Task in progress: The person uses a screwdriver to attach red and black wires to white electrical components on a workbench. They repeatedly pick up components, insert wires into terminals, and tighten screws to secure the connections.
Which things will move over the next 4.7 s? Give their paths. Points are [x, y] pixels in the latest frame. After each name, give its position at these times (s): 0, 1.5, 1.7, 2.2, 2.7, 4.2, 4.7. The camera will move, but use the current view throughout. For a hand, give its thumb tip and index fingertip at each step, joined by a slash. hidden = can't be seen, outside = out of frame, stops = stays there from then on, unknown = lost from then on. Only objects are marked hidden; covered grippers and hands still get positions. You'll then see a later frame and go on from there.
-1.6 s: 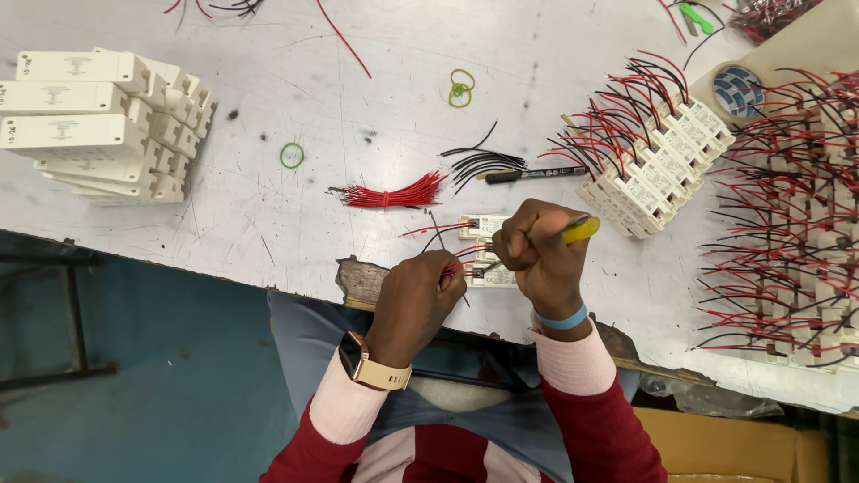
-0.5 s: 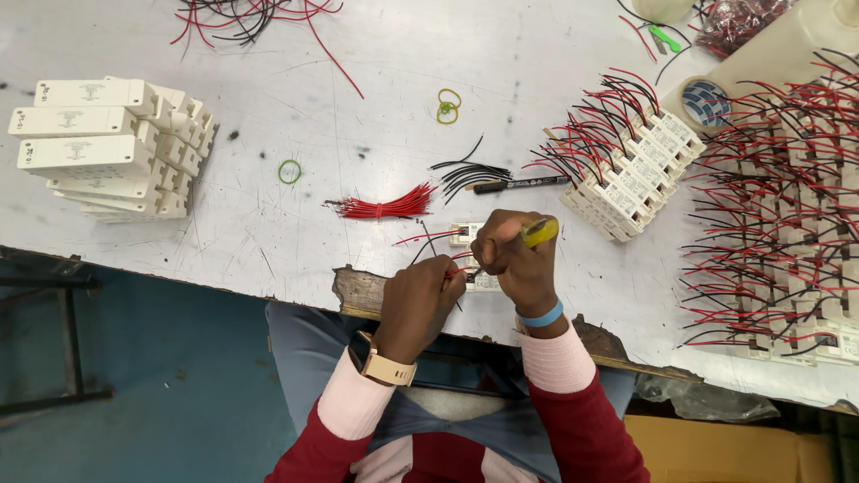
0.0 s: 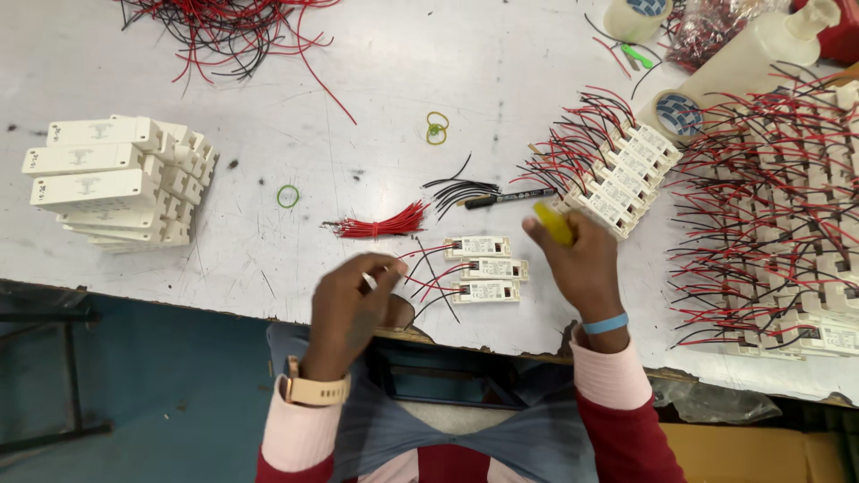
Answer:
yellow-handled screwdriver: [556, 225] [584, 257] [584, 257] [584, 257] [584, 257] [555, 276] [551, 275]
set of three white electrical components: [487, 270] [659, 158] [651, 155] [634, 164] [636, 154] [607, 178] [607, 178]
banded bundle of red wires: [380, 225] [407, 217] [412, 212] [411, 209] [406, 213] [390, 222] [390, 222]
left hand: [399, 274]/[395, 271] [377, 228]/[381, 222] [385, 224]/[388, 219] [401, 225]/[403, 219] [399, 229]/[400, 222] [458, 184]/[456, 175] [398, 197]/[397, 193]
right hand: [531, 220]/[558, 238] [613, 195]/[685, 129] [612, 195]/[673, 130] [596, 200]/[643, 146] [567, 176]/[593, 136] [518, 273]/[524, 250] [524, 272]/[526, 251]

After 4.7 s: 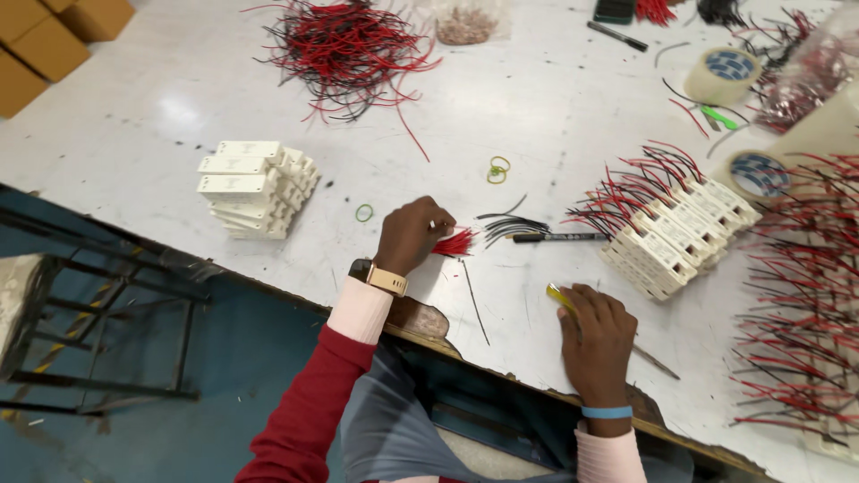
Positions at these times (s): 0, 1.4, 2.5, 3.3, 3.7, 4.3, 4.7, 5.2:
set of three white electrical components: hidden [246, 157] [528, 307] [537, 308] [532, 303] [512, 308] stops
banded bundle of red wires: [450, 246] [450, 246] [450, 246] [450, 246] [445, 236] [433, 246] [431, 246] [426, 247]
left hand: [450, 229]/[450, 226] [287, 216]/[237, 110] [530, 352]/[523, 267] [531, 349]/[549, 290] [451, 248]/[448, 224] [452, 255]/[444, 223] [448, 258]/[440, 231] [467, 268]/[465, 245]
right hand: [562, 311]/[565, 290] [550, 310]/[555, 287] [545, 335]/[555, 307] [535, 334]/[554, 314] [536, 332]/[544, 319] [447, 250]/[453, 238] [476, 243]/[469, 240] [515, 265]/[513, 258]

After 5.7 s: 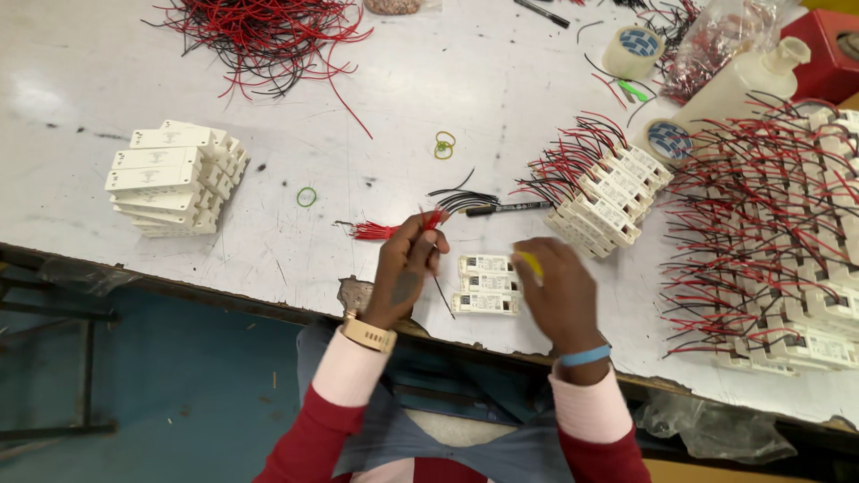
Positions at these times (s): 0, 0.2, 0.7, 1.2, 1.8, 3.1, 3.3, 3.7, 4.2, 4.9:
yellow-handled screwdriver: [533, 267] [541, 264] [619, 217] [549, 214] [521, 220] [543, 238] [579, 241] [569, 258] [559, 260] [551, 268]
few short red wires: [431, 224] [447, 240] [450, 255] [454, 256] [455, 259] [465, 261] [447, 254] [435, 270] [453, 276] [458, 275]
left hand: [436, 232]/[448, 223] [442, 250]/[451, 241] [460, 261]/[458, 258] [461, 262]/[457, 259] [461, 264]/[459, 261] [470, 265]/[467, 258] [453, 253]/[450, 248] [442, 268]/[439, 262] [460, 278]/[451, 278] [462, 275]/[453, 276]
right hand: [515, 264]/[518, 250] [541, 275]/[550, 256] [593, 206]/[590, 218] [515, 184]/[530, 215] [481, 192]/[493, 222] [503, 204]/[513, 232] [541, 203]/[542, 233] [528, 220]/[540, 250] [521, 220]/[531, 250] [508, 223]/[521, 251]

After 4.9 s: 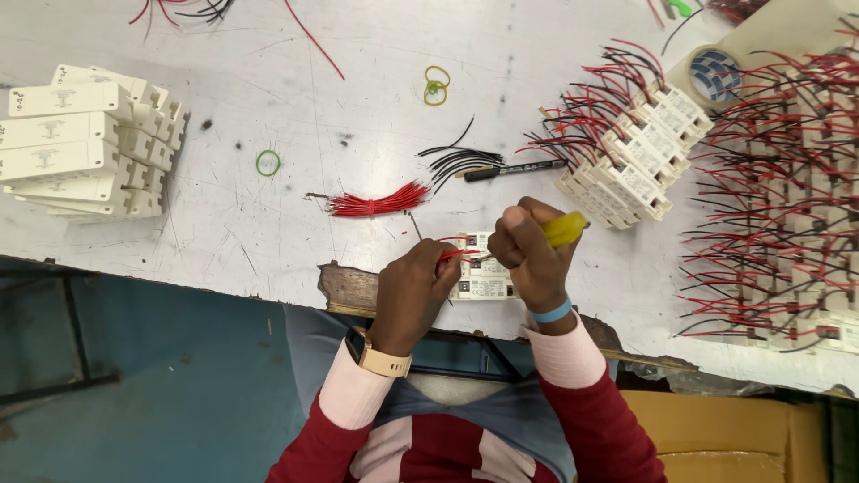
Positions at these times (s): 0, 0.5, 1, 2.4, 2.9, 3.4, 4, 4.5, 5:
yellow-handled screwdriver: [558, 232] [584, 252] [557, 258] [559, 270] [585, 286] [559, 293] stops
banded bundle of red wires: [376, 204] [376, 204] [376, 204] [376, 204] [376, 204] [407, 213] [363, 216] stops
few short red wires: [451, 255] [429, 251] [437, 291] [447, 282] [432, 264] stops
bunch of short black wires: [463, 162] [463, 162] [463, 162] [463, 162] [463, 162] [463, 162] [485, 148] [479, 127] [489, 141]
left hand: [456, 262]/[446, 261] [423, 254]/[427, 240] [446, 296]/[443, 282] [457, 290]/[453, 278] [370, 221]/[368, 214] [397, 193]/[398, 182] [459, 150]/[460, 153] [458, 127]/[461, 126] [459, 141]/[464, 133]
right hand: [515, 209]/[531, 242] [550, 223]/[551, 252] [521, 236]/[532, 268] [518, 245]/[534, 275] [564, 274]/[581, 287] [547, 279]/[564, 291] [546, 280]/[560, 286] [549, 280]/[563, 293] [546, 275]/[559, 286]

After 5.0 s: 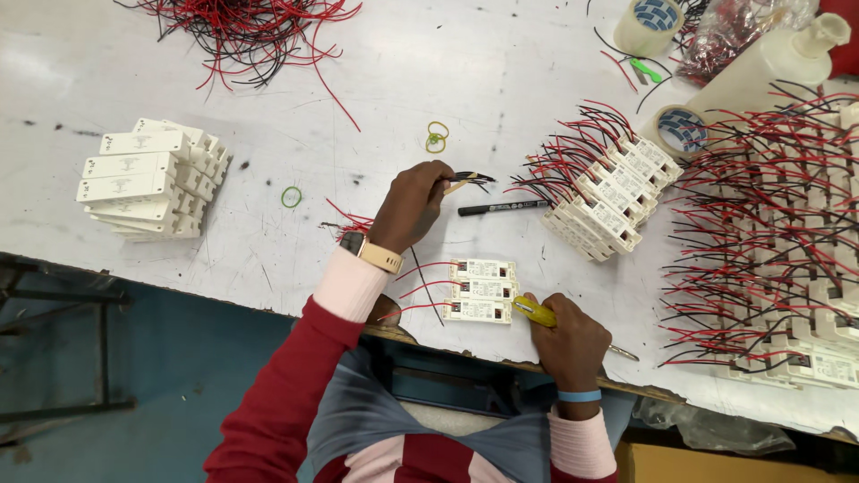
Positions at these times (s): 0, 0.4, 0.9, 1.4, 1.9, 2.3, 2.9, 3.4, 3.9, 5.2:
yellow-handled screwdriver: [542, 315] [542, 321] [540, 321] [574, 290] [551, 226] [519, 232] [516, 233] [495, 235] [579, 248] [521, 265]
bunch of short black wires: [467, 178] [466, 181] [465, 185] [435, 269] [436, 269] [443, 270] [443, 266] [443, 265] [407, 255] [443, 290]
small wooden stick: [455, 186] [486, 173] [467, 250] stops
left hand: [447, 181]/[451, 175] [477, 168]/[467, 168] [446, 194]/[452, 188] [443, 277]/[444, 262] [444, 275]/[440, 267] [447, 275]/[441, 272] [445, 273]/[441, 269] [446, 273]/[443, 271] [405, 255]/[403, 247] [448, 297]/[446, 292]
right hand: [531, 302]/[544, 312] [526, 303]/[546, 317] [525, 302]/[545, 317] [547, 271]/[567, 298] [520, 202]/[521, 230] [484, 212]/[488, 242] [481, 211]/[487, 248] [453, 223]/[466, 255] [538, 225]/[541, 261] [479, 244]/[490, 279]

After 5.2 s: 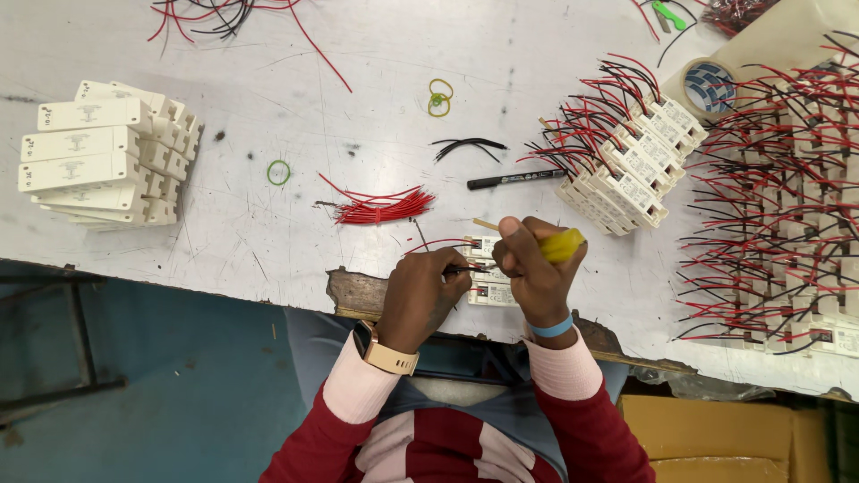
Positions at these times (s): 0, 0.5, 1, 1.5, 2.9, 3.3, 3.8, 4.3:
yellow-handled screwdriver: [557, 248] [541, 250] [564, 242] [630, 263] [550, 242] [553, 242] [649, 246] [588, 270]
bunch of short black wires: [462, 268] [467, 269] [466, 271] [442, 257] [468, 266] [476, 265] [423, 237] [472, 285]
left hand: [467, 277]/[464, 271] [469, 274]/[465, 271] [471, 273]/[469, 268] [444, 264]/[442, 252] [469, 272]/[464, 267] [474, 272]/[464, 271] [422, 252]/[421, 239] [471, 295]/[471, 288]
right hand: [510, 223]/[520, 262] [491, 230]/[507, 268] [525, 218]/[527, 252] [585, 248]/[594, 277] [501, 223]/[521, 259] [505, 225]/[521, 257] [602, 218]/[604, 257] [541, 245]/[557, 286]

